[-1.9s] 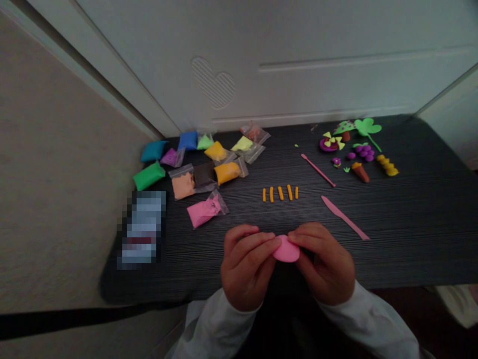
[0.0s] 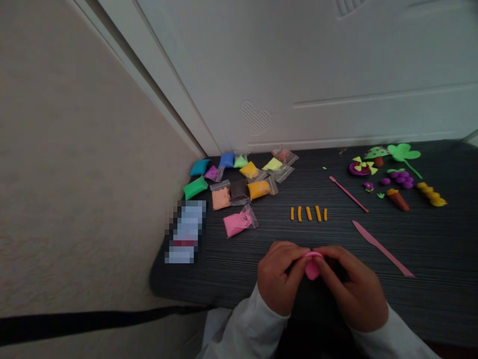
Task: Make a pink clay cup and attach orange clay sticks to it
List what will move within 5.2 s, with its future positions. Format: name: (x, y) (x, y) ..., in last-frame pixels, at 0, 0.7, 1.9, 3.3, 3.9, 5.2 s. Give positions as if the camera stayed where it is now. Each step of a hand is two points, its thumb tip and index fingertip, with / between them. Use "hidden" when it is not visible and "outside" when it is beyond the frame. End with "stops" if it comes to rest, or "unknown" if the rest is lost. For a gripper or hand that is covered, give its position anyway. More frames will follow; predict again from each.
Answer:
pink clay cup: (312, 264) (320, 264) (312, 254) (310, 252) (313, 259) (318, 259)
left hand: (308, 260)/(315, 255) (302, 264)/(313, 245) (307, 273)/(315, 263) (303, 265)/(289, 241) (303, 272)/(294, 247) (305, 283)/(295, 247)
right hand: (317, 263)/(313, 256) (327, 256)/(321, 252) (319, 276)/(315, 264) (324, 269)/(328, 242) (322, 276)/(320, 260) (326, 268)/(322, 261)

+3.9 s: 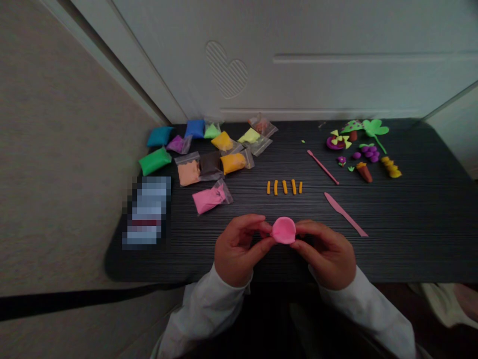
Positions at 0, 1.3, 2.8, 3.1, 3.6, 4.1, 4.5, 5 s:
left hand: (274, 243)/(264, 219) (274, 253)/(266, 219) (278, 242)/(280, 227) (281, 242)/(280, 223) (277, 230)/(279, 215) (279, 232)/(278, 218) (282, 234)/(281, 219) (283, 238)/(285, 223)
right hand: (291, 245)/(290, 230) (295, 237)/(293, 231) (286, 250)/(285, 241) (284, 251)/(285, 237) (289, 238)/(283, 231) (287, 240)/(282, 233) (286, 243)/(283, 236) (290, 242)/(284, 238)

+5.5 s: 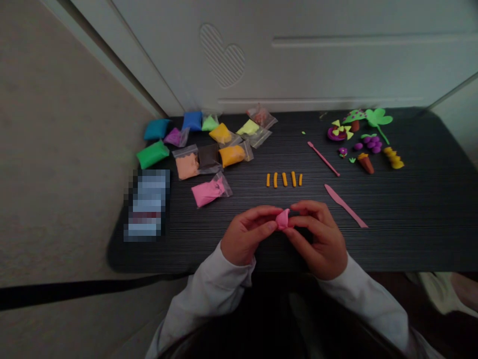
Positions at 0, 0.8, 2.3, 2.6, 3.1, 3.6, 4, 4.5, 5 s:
left hand: (279, 225)/(279, 211) (278, 228)/(278, 213) (277, 222)/(278, 210) (270, 215)/(275, 205) (272, 216)/(278, 208) (275, 220)/(281, 210) (278, 222)/(281, 210) (281, 227)/(287, 214) (283, 227)/(288, 215)

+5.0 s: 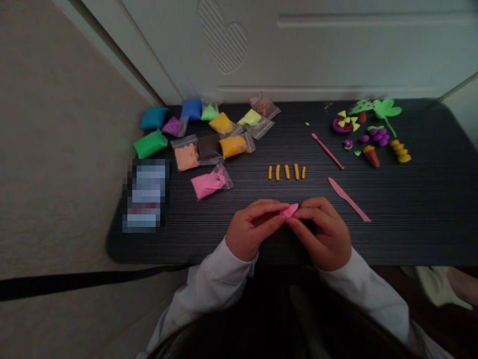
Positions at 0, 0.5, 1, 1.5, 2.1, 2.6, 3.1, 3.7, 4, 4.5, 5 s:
left hand: (286, 219)/(292, 208) (273, 206)/(279, 199) (274, 206)/(281, 202) (275, 206)/(284, 206) (275, 209)/(284, 203) (288, 232)/(289, 207) (279, 227)/(277, 204) (282, 229)/(280, 205) (284, 229)/(286, 208) (283, 227)/(283, 206) (283, 230)/(282, 211)
right hand: (291, 222)/(290, 218) (284, 227)/(285, 214) (283, 230)/(284, 217) (282, 233)/(285, 219) (291, 228)/(289, 221) (296, 224)/(293, 220) (292, 236)/(297, 211) (293, 230)/(303, 196) (298, 223)/(298, 200) (303, 225)/(297, 203) (303, 222)/(300, 208)

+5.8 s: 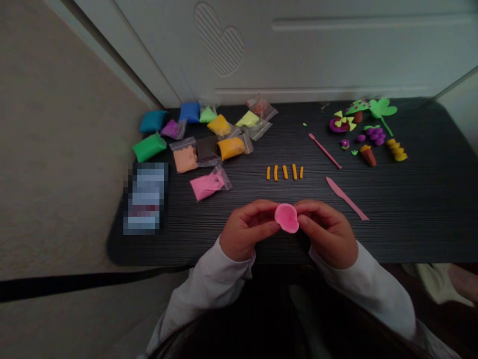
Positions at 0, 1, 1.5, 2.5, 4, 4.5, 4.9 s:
pink clay cup: (287, 217) (281, 210) (283, 210) (280, 216) stops
left hand: (281, 228)/(279, 208) (277, 218)/(272, 203) (273, 210)/(275, 199) (279, 216)/(283, 210) (279, 224)/(281, 218) (277, 225)/(283, 217) (275, 225)/(280, 221)
right hand: (298, 220)/(294, 213) (283, 227)/(278, 215) (286, 223)/(281, 216) stops

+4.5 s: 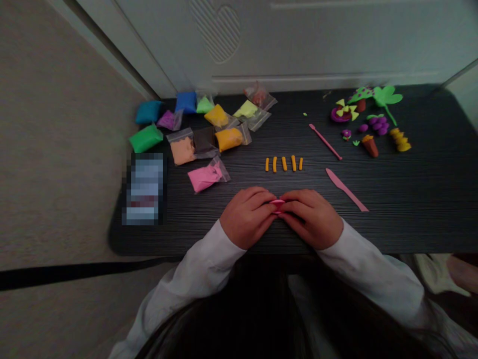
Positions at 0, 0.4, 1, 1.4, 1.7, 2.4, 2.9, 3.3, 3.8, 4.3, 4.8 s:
left hand: (275, 217)/(281, 209) (273, 217)/(278, 213) (272, 218)/(279, 210) (272, 216)/(280, 209) (272, 216)/(277, 211) (273, 216)/(279, 208) (273, 217)/(279, 213) (274, 218)/(280, 213) (270, 216)/(280, 211) (276, 217)/(267, 190) (269, 215)/(267, 190)

